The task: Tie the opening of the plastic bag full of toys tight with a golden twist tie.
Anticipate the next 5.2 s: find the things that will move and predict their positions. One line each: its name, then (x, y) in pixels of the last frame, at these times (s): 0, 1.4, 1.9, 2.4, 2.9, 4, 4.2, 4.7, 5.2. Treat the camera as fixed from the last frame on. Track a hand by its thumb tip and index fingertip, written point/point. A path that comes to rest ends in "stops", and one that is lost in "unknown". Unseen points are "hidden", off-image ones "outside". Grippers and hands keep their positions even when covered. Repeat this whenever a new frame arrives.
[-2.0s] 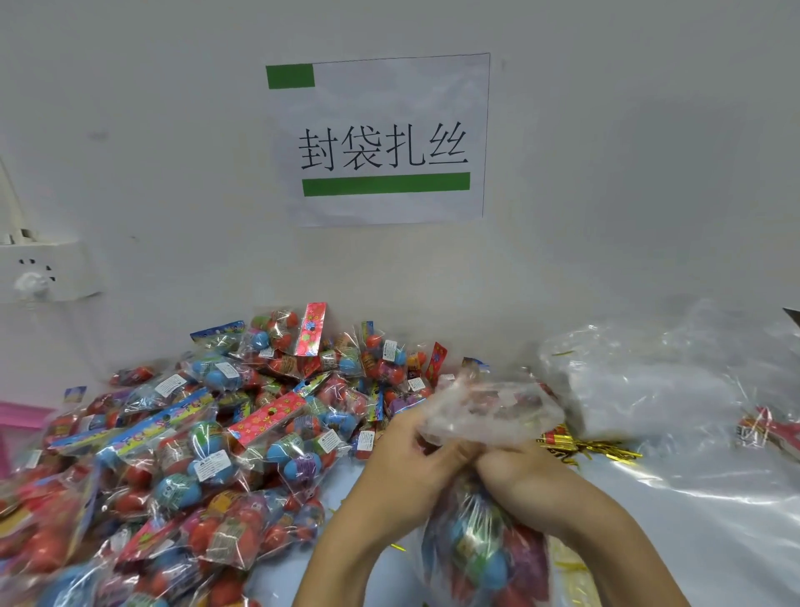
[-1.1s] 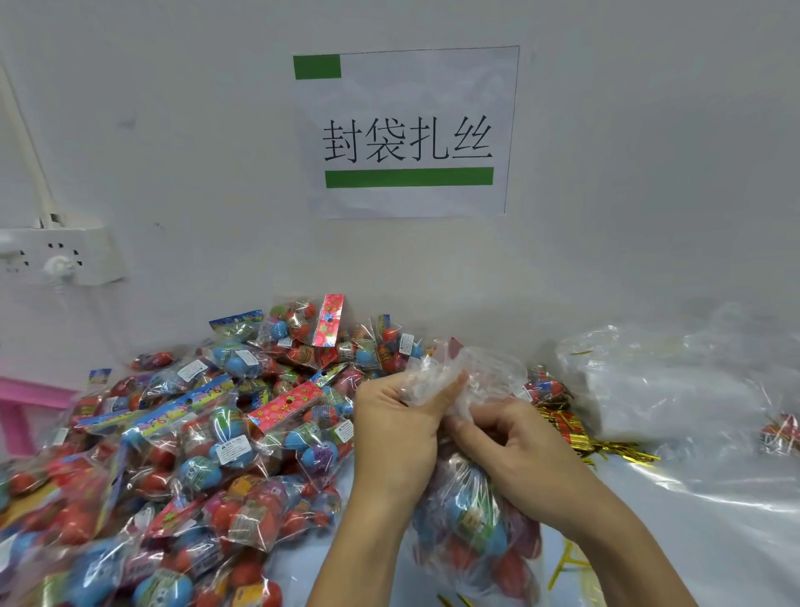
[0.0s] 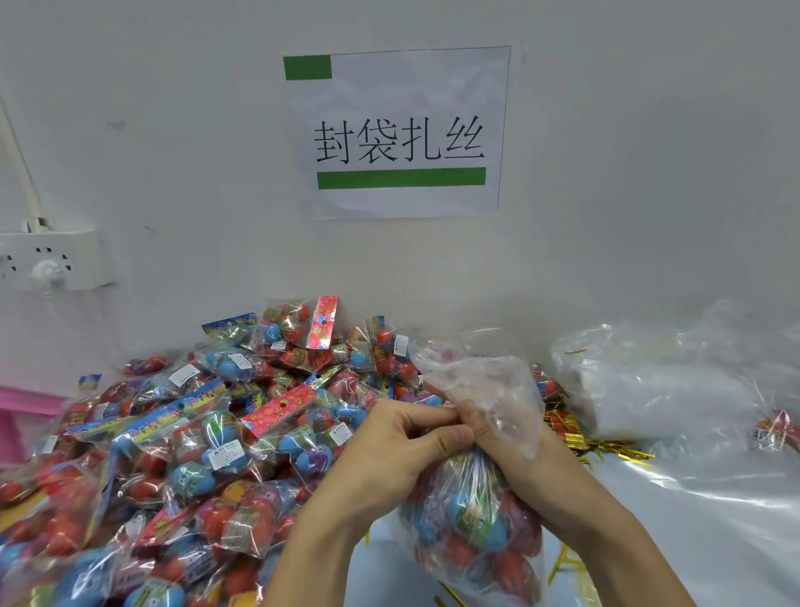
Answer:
clear plastic bag full of toy eggs: (475, 498) (347, 396) (369, 409) (379, 420) (381, 421) (391, 426) stops
golden twist tie: hidden (427, 549) (424, 548) (423, 545) (435, 534) (447, 541) (448, 541) (457, 531) (460, 525)
left hand: (470, 431)/(487, 421) (318, 356)/(331, 349) (338, 361)/(351, 353) (354, 365)/(363, 354) (352, 367)/(366, 356) (370, 374)/(386, 368) (374, 374)/(391, 372) (368, 371)/(386, 362) (370, 372)/(387, 368)
right hand: (453, 403)/(434, 376) (458, 437)/(447, 424) (424, 539)/(436, 547) (433, 525)/(436, 533) (447, 522)/(456, 535) (449, 548)/(469, 528) (452, 549)/(465, 530) (467, 533)/(473, 546) (461, 534)/(479, 522)

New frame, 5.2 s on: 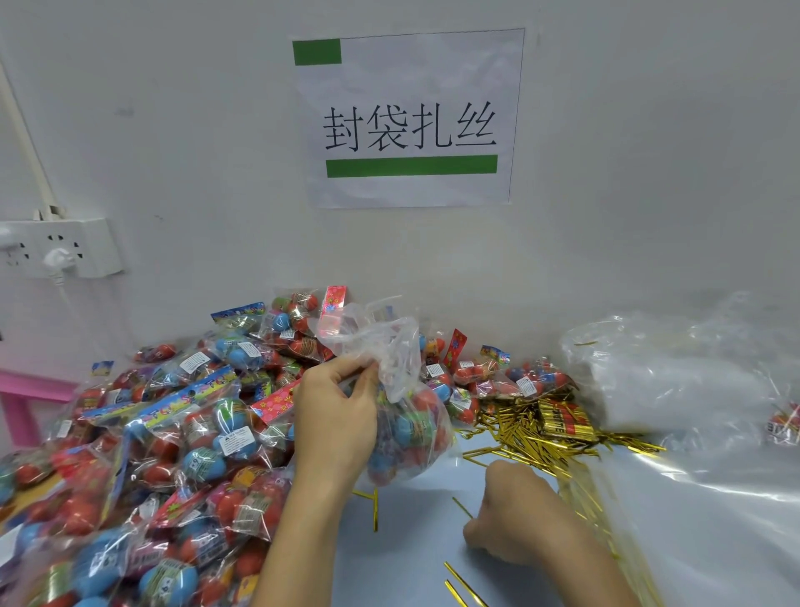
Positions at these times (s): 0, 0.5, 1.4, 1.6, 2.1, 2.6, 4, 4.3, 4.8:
clear plastic bag full of toy eggs: (402, 415) (415, 426) (475, 466) (475, 464) (474, 454) (477, 462) (483, 470) (490, 477) (498, 484)
golden twist tie: (469, 513) (512, 411) (480, 399) (471, 396) (474, 388) (478, 391) (479, 403) (478, 406) (486, 415)
left hand: (380, 360)/(398, 356) (396, 361)/(412, 367) (472, 386)/(485, 387) (470, 377)/(487, 373) (466, 370)/(475, 357) (471, 379)/(476, 374) (484, 389)/(474, 391) (492, 396)/(485, 378) (500, 401)/(485, 401)
right hand: (469, 523)/(488, 511) (522, 419)/(509, 419) (479, 387)/(466, 407) (474, 380)/(467, 402) (491, 373)/(469, 393) (473, 377)/(465, 382) (482, 397)/(466, 398) (479, 395)/(467, 392) (483, 407)/(467, 402)

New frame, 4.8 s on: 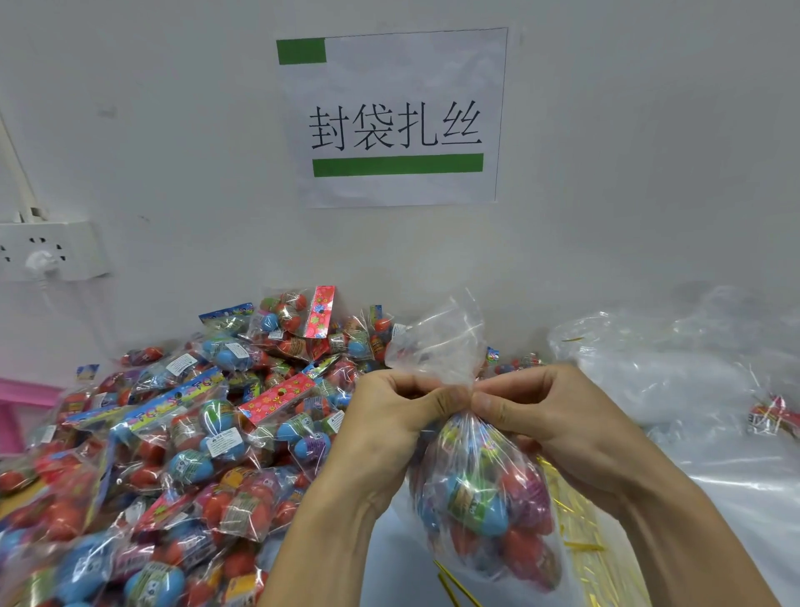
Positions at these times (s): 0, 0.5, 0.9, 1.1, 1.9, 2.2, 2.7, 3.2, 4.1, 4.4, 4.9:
clear plastic bag full of toy eggs: (482, 478) (514, 483) (511, 487) (489, 484) (457, 536) (467, 546) (464, 555) (462, 555) (457, 556) stops
golden twist tie: (469, 411) (492, 411) (486, 407) (479, 413) (440, 462) (453, 466) (450, 474) (454, 486) (454, 485) (454, 484) (444, 472)
left hand: (483, 396)/(470, 397) (499, 398)/(492, 409) (490, 386)/(499, 406) (473, 407)/(497, 422) (438, 470)/(448, 476) (444, 493)/(463, 485) (442, 486)/(455, 480) (437, 484)/(451, 468) (439, 484)/(435, 489) (444, 482)/(433, 491) (441, 473)/(443, 480)
right hand: (466, 402)/(452, 398) (481, 400)/(486, 412) (485, 401)/(508, 435) (472, 407)/(487, 443) (450, 463)/(450, 489) (465, 465)/(457, 487) (457, 470)/(458, 493) (456, 475)/(453, 499) (456, 474)/(450, 493) (458, 474)/(453, 495) (458, 474)/(454, 488)

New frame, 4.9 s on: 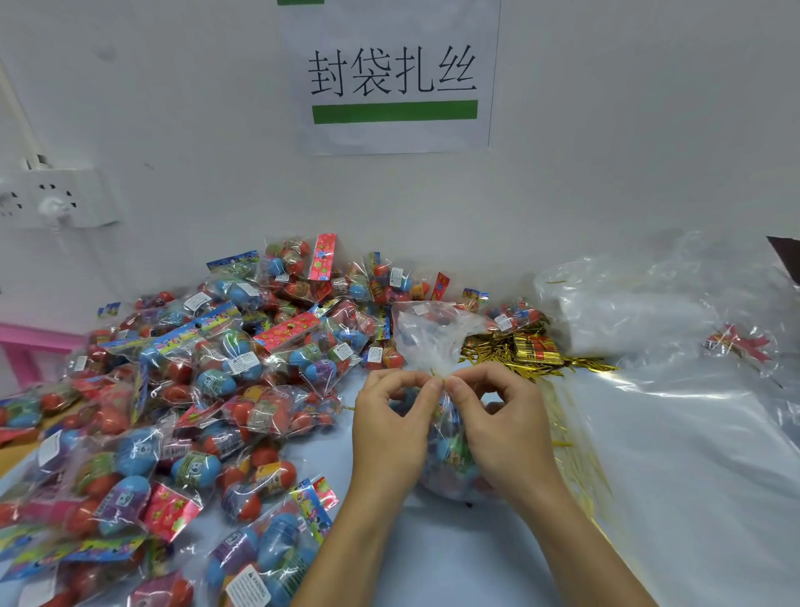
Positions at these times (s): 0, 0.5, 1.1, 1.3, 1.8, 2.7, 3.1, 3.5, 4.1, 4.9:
golden twist tie: (438, 377) (440, 381) (445, 384) (441, 389) (443, 392) (441, 385) stops
left hand: (435, 379)/(437, 383) (428, 377)/(435, 384) (438, 380)/(440, 388) (432, 386)/(436, 386) (440, 380)/(430, 376) (429, 395)/(433, 386) (434, 382)/(433, 387) (432, 375)/(429, 389) (432, 378)/(443, 387) (437, 384)/(441, 381)

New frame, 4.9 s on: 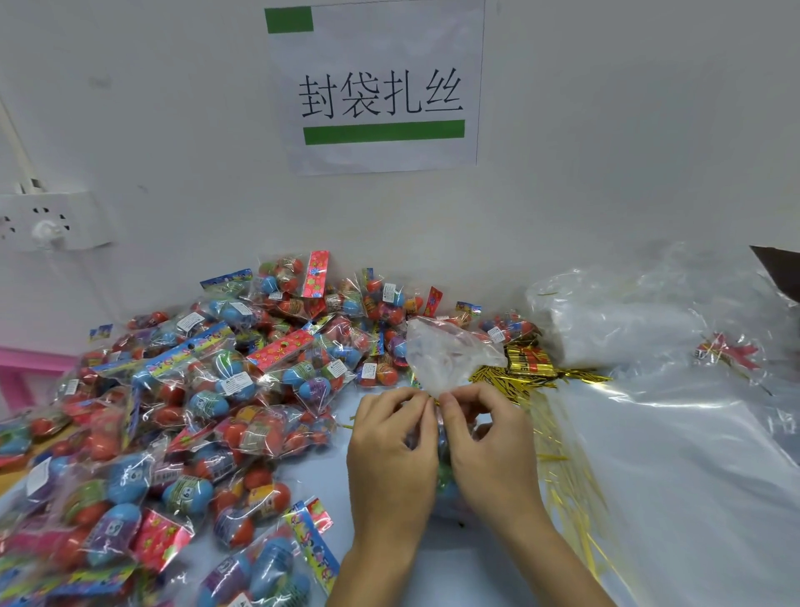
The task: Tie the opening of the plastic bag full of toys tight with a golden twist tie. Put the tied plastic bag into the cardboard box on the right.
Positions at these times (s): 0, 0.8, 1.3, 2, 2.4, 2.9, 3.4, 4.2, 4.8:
clear plastic bag full of toy eggs: (445, 453) (455, 460) (456, 458) (461, 412) (436, 397) (466, 391) (777, 222) hidden hidden
golden twist tie: (435, 399) (448, 399) (449, 402) (504, 379) (478, 364) hidden hidden hidden hidden
empty transparent plastic bag: (675, 491) (675, 491) (675, 491) (675, 491) (675, 491) (675, 491) (675, 491) (675, 491) (708, 529)
left hand: (429, 402)/(434, 399) (449, 407)/(454, 398) (444, 416)/(456, 403) (418, 388)/(383, 374) (396, 379)/(424, 378) (423, 383)/(449, 388) (424, 407)/(451, 422) (440, 413)/(463, 434) (441, 421)/(465, 440)
right hand: (441, 396)/(438, 406) (456, 394)/(450, 404) (456, 394)/(450, 403) (513, 371)/(501, 381) (473, 370)/(473, 384) (470, 407)/(473, 396) outside/(771, 230) (720, 318)/(711, 300) (583, 430)/(597, 400)

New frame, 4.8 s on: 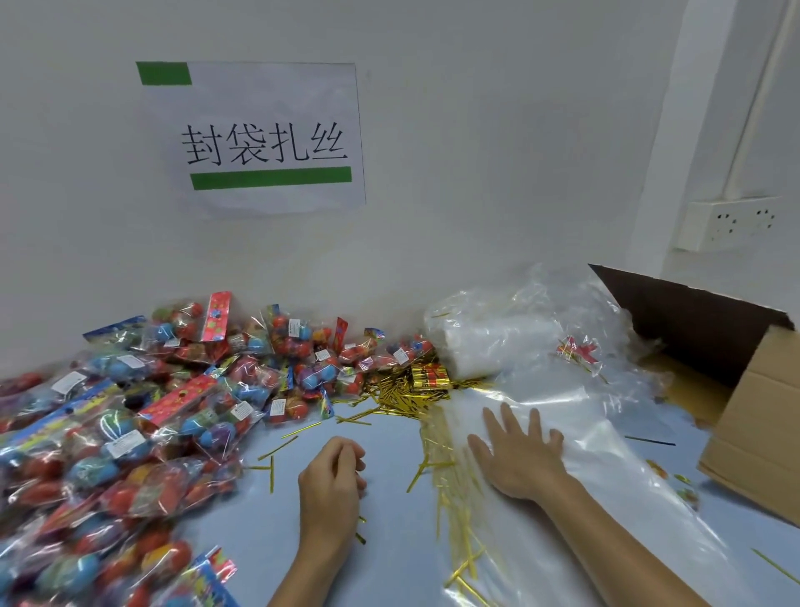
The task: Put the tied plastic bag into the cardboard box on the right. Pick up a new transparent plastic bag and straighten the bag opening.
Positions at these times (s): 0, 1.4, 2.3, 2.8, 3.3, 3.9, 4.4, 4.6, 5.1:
empty transparent plastic bag: (569, 501) (392, 455) (305, 456) (346, 459) (333, 444) (315, 432) (334, 440) (338, 441) (356, 472)
left hand: (342, 449)/(364, 462) (327, 449)/(340, 437) (227, 447)/(216, 413) (282, 432)/(290, 430) (249, 427)/(260, 424) (242, 439)/(264, 423) (240, 448)/(250, 417) (221, 435)/(245, 426) (274, 445)/(238, 418)
right hand: (471, 434)/(485, 405) (336, 470)/(330, 424) (367, 456)/(386, 406) (410, 416)/(447, 375) (408, 417)/(433, 381) (361, 438)/(351, 436) (405, 432)/(384, 433) (431, 428)/(412, 424) (448, 406)/(444, 385)

